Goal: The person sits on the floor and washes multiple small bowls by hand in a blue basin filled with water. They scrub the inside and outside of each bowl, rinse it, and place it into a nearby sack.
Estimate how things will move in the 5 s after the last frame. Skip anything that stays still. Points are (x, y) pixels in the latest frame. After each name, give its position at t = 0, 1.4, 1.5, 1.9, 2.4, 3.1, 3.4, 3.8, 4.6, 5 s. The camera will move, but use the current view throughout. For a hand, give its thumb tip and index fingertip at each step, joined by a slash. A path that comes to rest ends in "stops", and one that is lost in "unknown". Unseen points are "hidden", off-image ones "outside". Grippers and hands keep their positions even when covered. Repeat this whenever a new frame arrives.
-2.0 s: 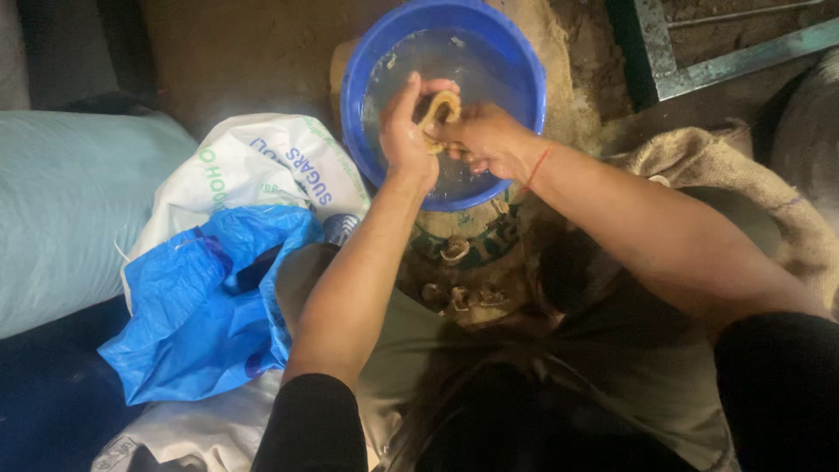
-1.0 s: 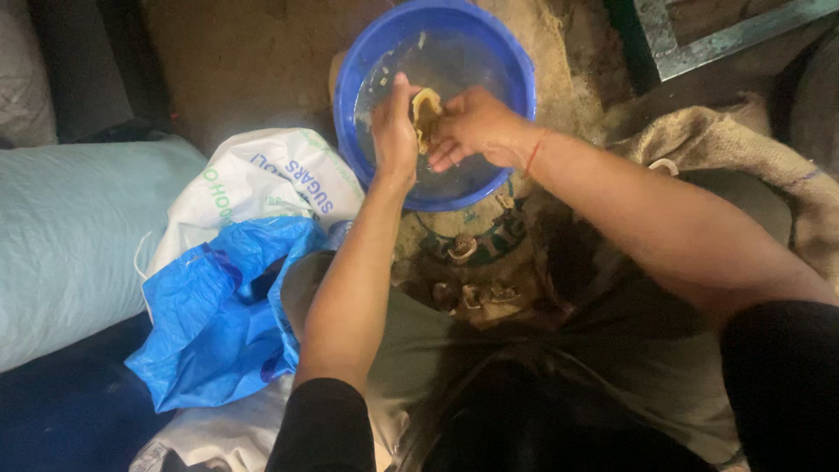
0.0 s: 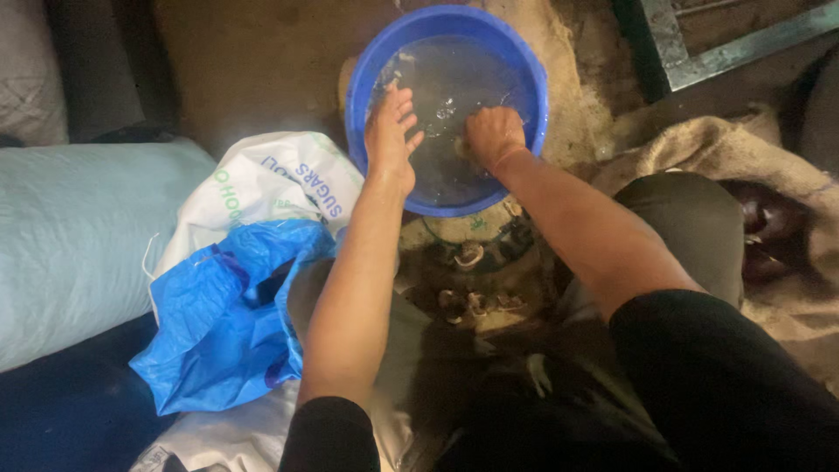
brown shell-like bowl with yellowish rim: (465, 144) (420, 120) (420, 124) (422, 133) (418, 137) (422, 137) (416, 113) (412, 133) (423, 132) (425, 135)
left hand: (389, 86)/(406, 89) (384, 81)/(410, 90) (378, 81)/(403, 93) (395, 75)/(408, 104) (395, 85)/(413, 102) (385, 83)/(419, 106) (381, 90)/(412, 90) (382, 91)/(412, 100) (397, 80)/(412, 118) (399, 81)/(408, 110)
right hand: (466, 146)/(484, 138) (430, 103)/(429, 107) (427, 119)/(424, 129) (422, 138)/(419, 145) (433, 132)/(437, 146) (440, 130)/(432, 111) (414, 131)/(405, 139) (420, 108)/(411, 133) (430, 130)/(440, 141) (426, 124)/(429, 134)

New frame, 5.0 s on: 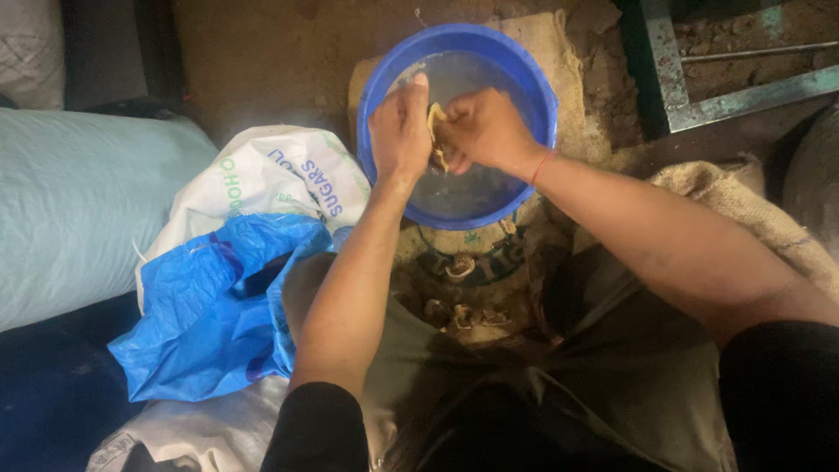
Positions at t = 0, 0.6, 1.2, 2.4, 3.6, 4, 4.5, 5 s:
brown shell-like bowl with yellowish rim: (438, 136) (436, 135) (459, 163) (702, 210) hidden hidden hidden hidden
small pale shell-like bowl: hidden hidden hidden hidden (454, 145) (411, 129) (415, 133) (432, 123)
left hand: (420, 80)/(424, 110) (409, 86)/(446, 119) (449, 135)/(452, 147) (454, 181)/(444, 179) (458, 133)/(461, 126) (418, 126)/(417, 101) (430, 124)/(414, 106) (430, 122)/(429, 121)
right hand: (440, 125)/(441, 136) (439, 121)/(445, 112) (467, 160)/(473, 156) (702, 240)/(694, 199) (481, 103)/(493, 73) (470, 106)/(482, 79) (437, 125)/(436, 117) (452, 112)/(454, 112)

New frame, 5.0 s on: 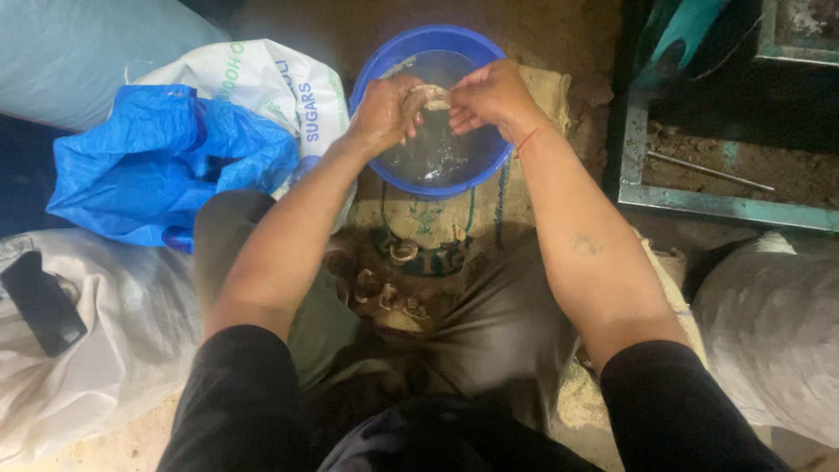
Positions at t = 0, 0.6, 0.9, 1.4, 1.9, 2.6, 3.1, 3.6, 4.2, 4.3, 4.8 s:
small pale shell-like bowl: (431, 98) (433, 92) (426, 105) (434, 103) (427, 104) (429, 108) (441, 107) (474, 134) (510, 163) (540, 177) hidden
left hand: (430, 94)/(430, 97) (425, 86)/(434, 73) (427, 91)/(435, 89) (432, 94)/(437, 86) (435, 75)/(435, 92) (428, 85)/(436, 97) (431, 83)/(441, 109) (430, 177)/(431, 174) (460, 182)/(454, 173) (458, 177)/(450, 166) (454, 177)/(443, 154)
right hand: (450, 96)/(452, 99) (453, 90)/(450, 87) (439, 98)/(445, 107) (444, 103)/(437, 101) (435, 100)/(435, 103) (434, 93)/(445, 104) (446, 104)/(449, 110) (471, 161)/(475, 161) (523, 173)/(505, 151) (553, 191)/(534, 161) (632, 299)/(631, 283)

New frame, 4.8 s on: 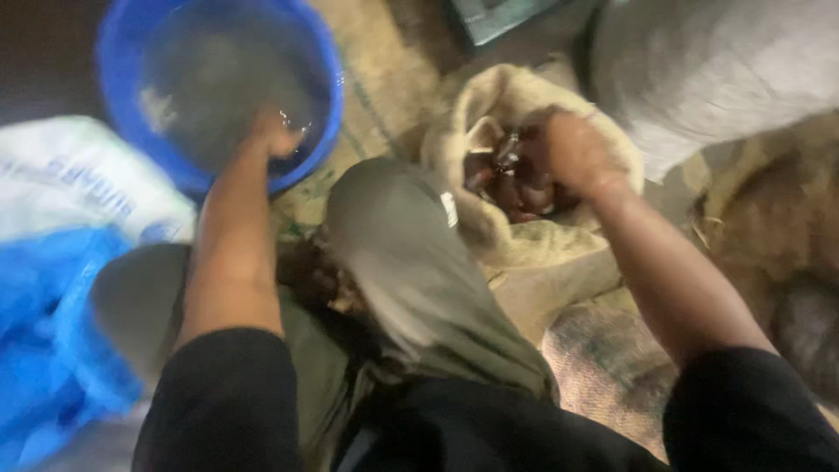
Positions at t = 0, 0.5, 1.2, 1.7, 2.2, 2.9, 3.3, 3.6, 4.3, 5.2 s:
cream angular shell-like bowl: hidden (172, 20) (168, 10) outside outside hidden hidden hidden hidden hidden
dark brown round bowl with white rim: hidden (252, 117) (252, 117) hidden hidden hidden hidden hidden (199, 39) outside
left hand: (314, 125)/(286, 110) (168, 17)/outside (166, 5)/outside outside outside (282, 132)/(275, 117) (308, 159)/(303, 151) (294, 159)/(286, 147) outside/(209, 11) outside
right hand: (534, 140)/(525, 124) outside outside outside (184, 35)/outside (302, 84)/(305, 87) (262, 61)/(279, 43) (408, 68)/(421, 33) (261, 17)/outside outside

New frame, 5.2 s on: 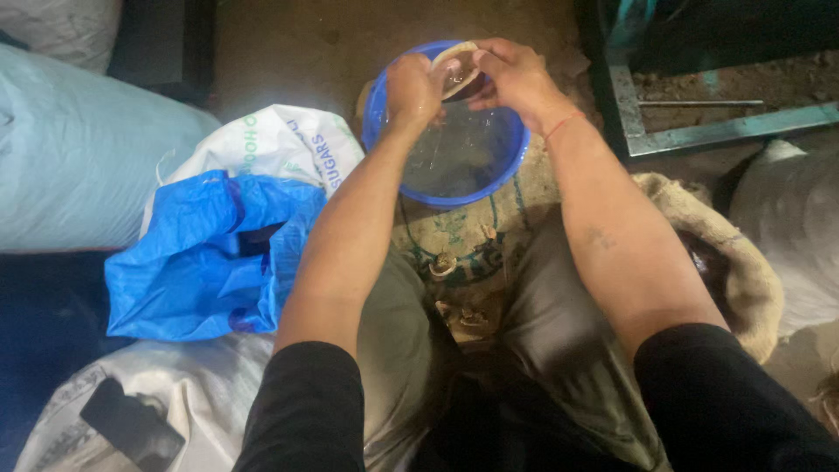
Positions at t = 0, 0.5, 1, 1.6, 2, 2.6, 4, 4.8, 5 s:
dark brown round bowl with white rim: (458, 72) (460, 77) (477, 86) (484, 100) (485, 98) (480, 82) (464, 73) (448, 80) (452, 79)
left hand: (453, 67)/(443, 85) (456, 79)/(464, 67) (481, 83)/(471, 74) (469, 98)/(468, 84) (472, 94)/(468, 92) (470, 88)/(477, 58) (454, 75)/(443, 58) (450, 82)/(448, 66) (455, 85)/(447, 72)
right hand: (480, 56)/(471, 50) (479, 66)/(473, 50) (481, 103)/(487, 43) (492, 98)/(486, 85) (491, 99)/(482, 84) (486, 107)/(480, 45) (469, 97)/(473, 59) (462, 96)/(458, 72) (464, 98)/(462, 72)

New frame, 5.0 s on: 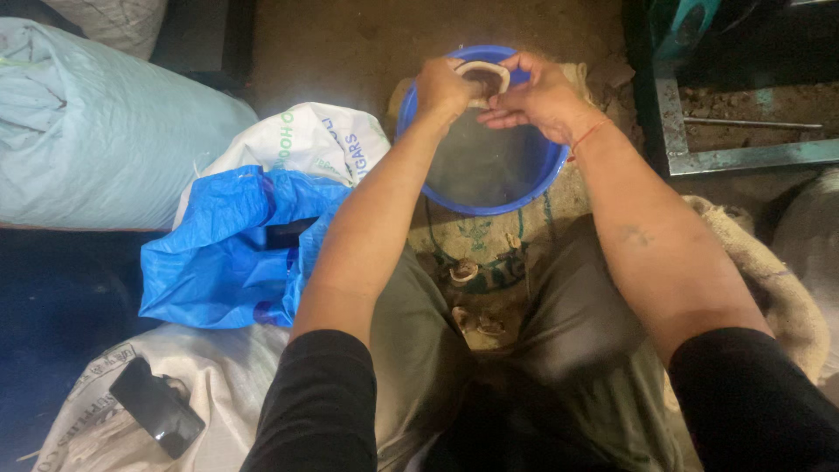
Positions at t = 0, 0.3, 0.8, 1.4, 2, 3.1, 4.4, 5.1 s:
dark brown round bowl with white rim: (482, 83) (484, 86) (494, 86) (493, 88) (492, 91) (503, 105) (498, 84) (503, 83)
left hand: (486, 87)/(478, 73) (485, 87)/(479, 77) (494, 85)/(488, 85) (491, 90)/(489, 81) (489, 92)/(488, 86) (486, 81)/(499, 76) (480, 67)/(491, 55) (483, 66)/(495, 51)
right hand: (494, 102)/(494, 75) (496, 99)/(494, 77) (509, 95)/(502, 83) (511, 97)/(505, 87) (510, 100)/(504, 88) (497, 114)/(496, 116) (498, 79)/(489, 102) (495, 83)/(487, 98)

